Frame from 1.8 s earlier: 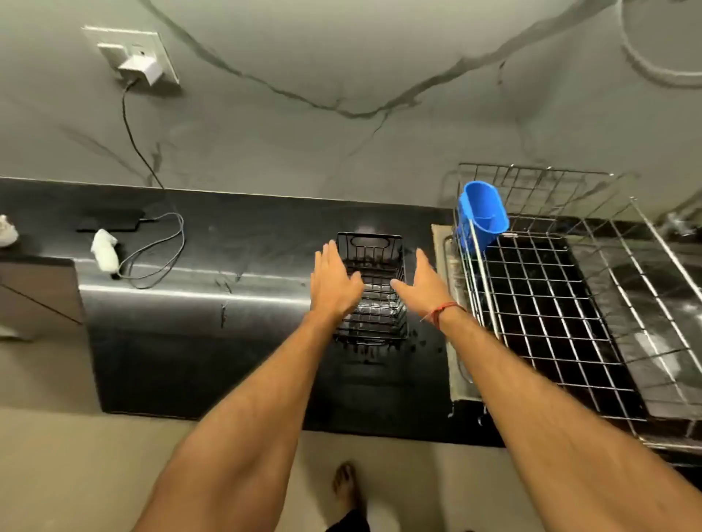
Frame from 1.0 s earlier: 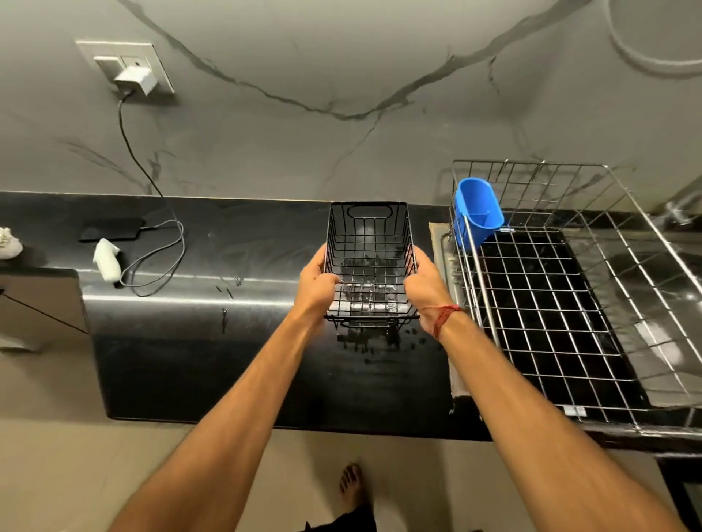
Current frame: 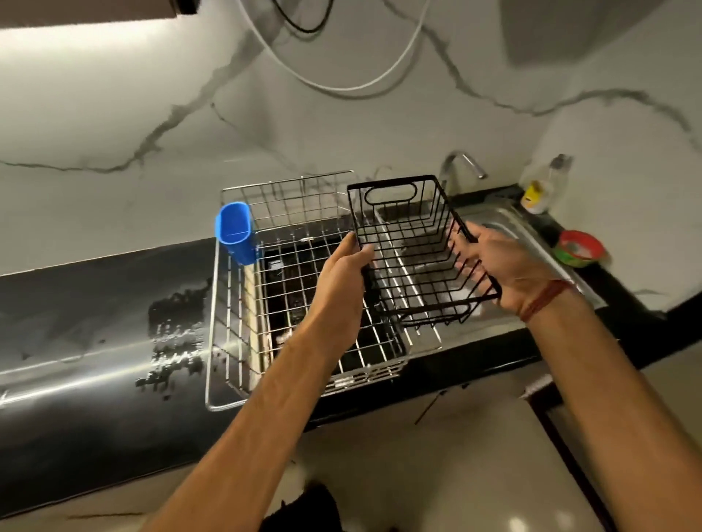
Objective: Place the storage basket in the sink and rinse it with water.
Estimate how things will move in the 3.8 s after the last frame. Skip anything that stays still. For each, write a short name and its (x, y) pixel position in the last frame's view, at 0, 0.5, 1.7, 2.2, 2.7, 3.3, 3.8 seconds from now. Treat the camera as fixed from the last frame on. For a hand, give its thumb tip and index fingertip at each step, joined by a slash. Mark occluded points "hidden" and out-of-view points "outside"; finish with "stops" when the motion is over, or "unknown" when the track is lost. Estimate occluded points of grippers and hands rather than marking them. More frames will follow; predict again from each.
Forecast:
black wire storage basket: (419, 250) (497, 233) (470, 280) (474, 272) stops
left hand: (375, 255)/(358, 236) (465, 247)/(469, 217) (449, 295)/(444, 282) (451, 276)/(430, 262) (438, 227)/(446, 201) (445, 281)/(425, 273) (447, 281)/(436, 266)
right hand: (452, 245)/(447, 225) (528, 234)/(517, 222) (490, 292)/(482, 272) (480, 273)/(480, 256) (482, 224)/(476, 211) (477, 260)/(469, 263) (468, 242)/(456, 259)

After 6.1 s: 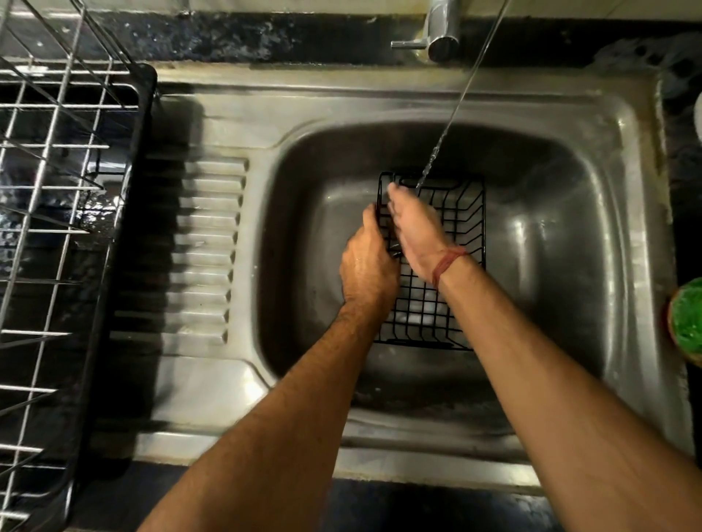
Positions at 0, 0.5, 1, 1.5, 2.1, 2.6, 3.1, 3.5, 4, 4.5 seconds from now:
black wire storage basket: (430, 261) (430, 261) (430, 261) (430, 258) (430, 262) (432, 257) (423, 256) (432, 262) (448, 230) (420, 231)
left hand: (390, 243)/(376, 210) (389, 244)/(377, 205) (393, 244)/(374, 205) (389, 243)/(377, 209) (380, 257)/(370, 209) (389, 243)/(368, 204) (384, 261)/(349, 209) (412, 182)/(406, 186) (372, 185)/(379, 192) (343, 197)/(346, 189)
right hand: (388, 186)/(383, 203) (440, 161)/(409, 186) (402, 191)/(393, 168) (416, 179)/(419, 174) (448, 210)/(454, 163) (379, 270)/(398, 212) (389, 254)/(408, 207) (395, 265)/(396, 215) (377, 254)/(380, 204) (394, 242)/(413, 205)

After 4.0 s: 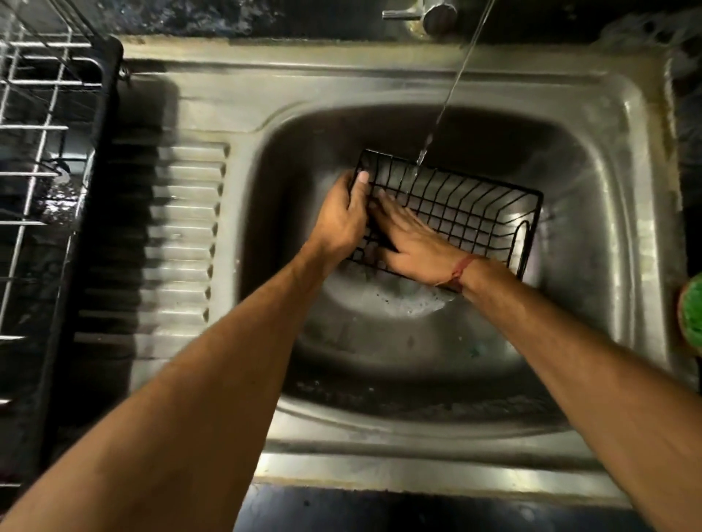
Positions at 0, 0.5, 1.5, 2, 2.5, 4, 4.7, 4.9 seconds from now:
black wire storage basket: (444, 222) (418, 220) (415, 216) (424, 212) (428, 209) (437, 210) (422, 216) (417, 223)
left hand: (363, 176)/(370, 183) (332, 188)/(335, 180) (324, 189)/(321, 180) (337, 177)/(339, 167) (343, 174)/(345, 164) (340, 175)/(342, 159) (329, 194)/(326, 183) (325, 210)/(322, 204)
right hand: (369, 249)/(371, 196) (387, 236)/(407, 197) (378, 248)/(387, 207) (409, 239)/(432, 212) (405, 241)/(415, 198) (407, 217)/(413, 216) (385, 231)/(427, 182) (397, 229)/(444, 187)

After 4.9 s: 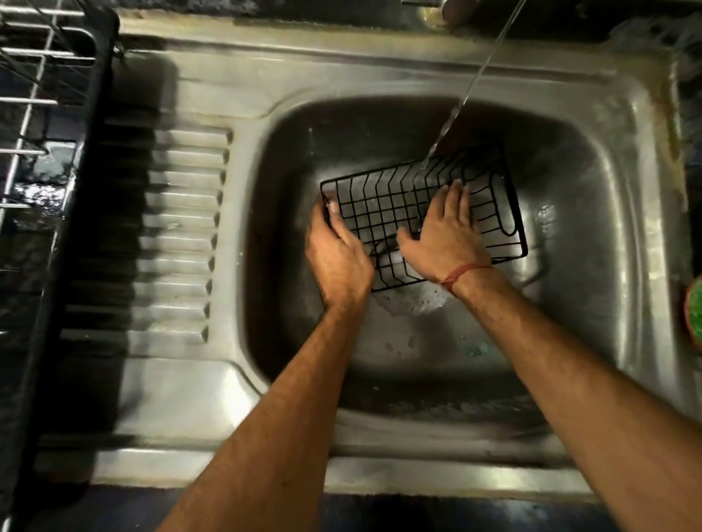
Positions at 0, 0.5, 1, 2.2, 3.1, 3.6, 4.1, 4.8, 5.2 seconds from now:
black wire storage basket: (423, 219) (414, 240) (418, 249) (428, 254) (437, 215) (417, 207) (418, 209) stops
left hand: (330, 204)/(325, 198) (351, 240)/(297, 217) (379, 203)/(387, 206) (380, 197)/(355, 149) (358, 153)/(366, 166) (325, 162)/(332, 183) (324, 163)/(330, 180) (328, 163)/(336, 181) (329, 157)/(335, 179)
right hand: (402, 225)/(448, 184) (398, 269)/(418, 195) (394, 254)/(390, 196) (380, 240)/(396, 193) (366, 242)/(373, 185) (416, 220)/(427, 182) (413, 230)/(433, 197) (419, 234)/(433, 228) (424, 230)/(429, 225)

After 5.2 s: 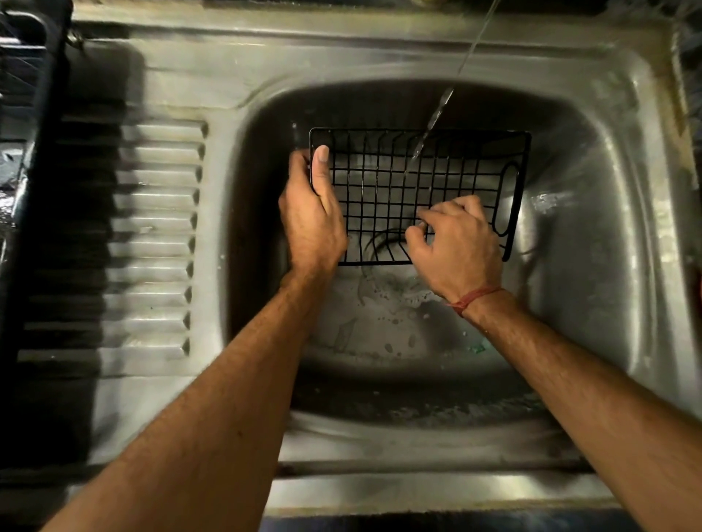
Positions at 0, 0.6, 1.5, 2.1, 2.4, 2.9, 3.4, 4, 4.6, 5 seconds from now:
black wire storage basket: (417, 197) (418, 197) (422, 197) (425, 197) (430, 197) (432, 199) (434, 197) (433, 199) (405, 205) (397, 212)
left hand: (314, 148)/(322, 173) (315, 151)/(324, 172) (319, 151)/(329, 169) (320, 154)/(328, 168) (324, 153)/(332, 168) (327, 154)/(336, 168) (327, 154)/(336, 168) (323, 162)/(334, 169) (332, 149)/(297, 145) (393, 183)/(378, 162)
right hand: (420, 222)/(424, 217) (410, 223)/(425, 188) (401, 210)/(413, 156) (394, 212)/(389, 164) (406, 200)/(400, 165) (418, 202)/(433, 160) (426, 200)/(434, 158) (430, 195)/(433, 156) (402, 196)/(401, 157) (405, 202)/(387, 168)

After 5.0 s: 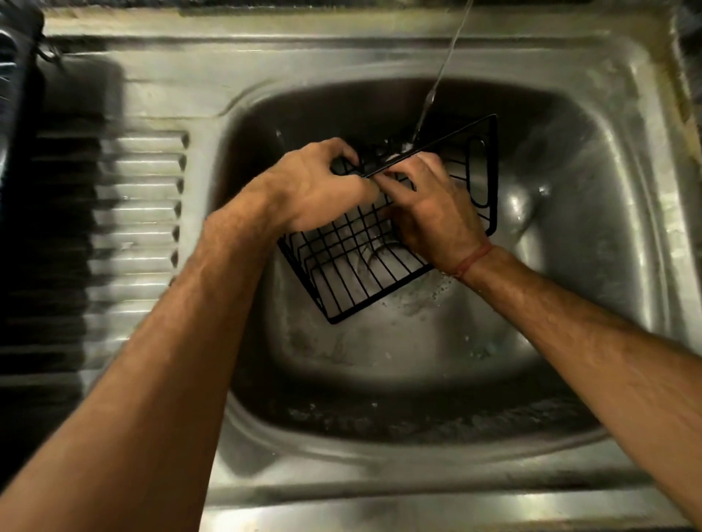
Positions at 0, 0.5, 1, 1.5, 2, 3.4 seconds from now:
black wire storage basket: (389, 216) (393, 232) (407, 230) (409, 233) (396, 230) (400, 229)
left hand: (382, 186)/(367, 166) (346, 214)/(341, 215) (358, 235)/(360, 243) (357, 247)/(364, 254) (361, 220)/(340, 217) (351, 248)/(368, 265)
right hand: (399, 205)/(378, 171) (375, 207)/(420, 185) (360, 230)/(385, 186) (383, 216)/(416, 179) (405, 223)/(397, 184) (356, 232)/(402, 191)

